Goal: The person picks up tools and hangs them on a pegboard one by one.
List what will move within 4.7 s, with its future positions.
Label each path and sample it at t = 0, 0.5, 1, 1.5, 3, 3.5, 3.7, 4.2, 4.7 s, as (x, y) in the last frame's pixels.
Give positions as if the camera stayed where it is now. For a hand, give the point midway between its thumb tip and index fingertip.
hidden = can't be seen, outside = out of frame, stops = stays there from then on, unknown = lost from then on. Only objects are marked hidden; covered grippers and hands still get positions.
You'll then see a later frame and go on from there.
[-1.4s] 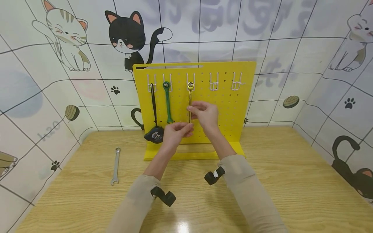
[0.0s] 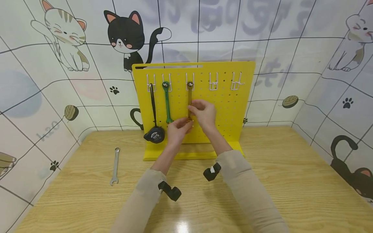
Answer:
left hand: (193, 119) (192, 125) (191, 130) (185, 134) (147, 153) (133, 158) (128, 161) (120, 172) (116, 177)
right hand: (191, 104) (193, 105) (197, 110) (196, 120) (168, 146) (161, 151) (159, 153) (151, 154) (144, 157)

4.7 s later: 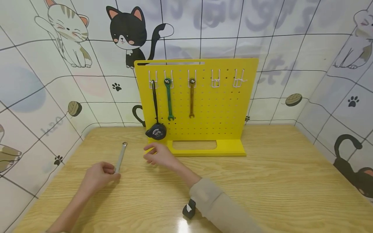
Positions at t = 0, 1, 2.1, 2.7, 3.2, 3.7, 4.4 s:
silver combination wrench: (120, 161) (131, 162) (141, 150) (150, 137) (161, 130) (175, 124) (195, 115)
left hand: (118, 172) (132, 175) (146, 169) (157, 160) (168, 152) (180, 145) (198, 138)
right hand: (146, 154) (136, 160) (142, 149) (150, 137) (162, 130) (176, 124) (197, 116)

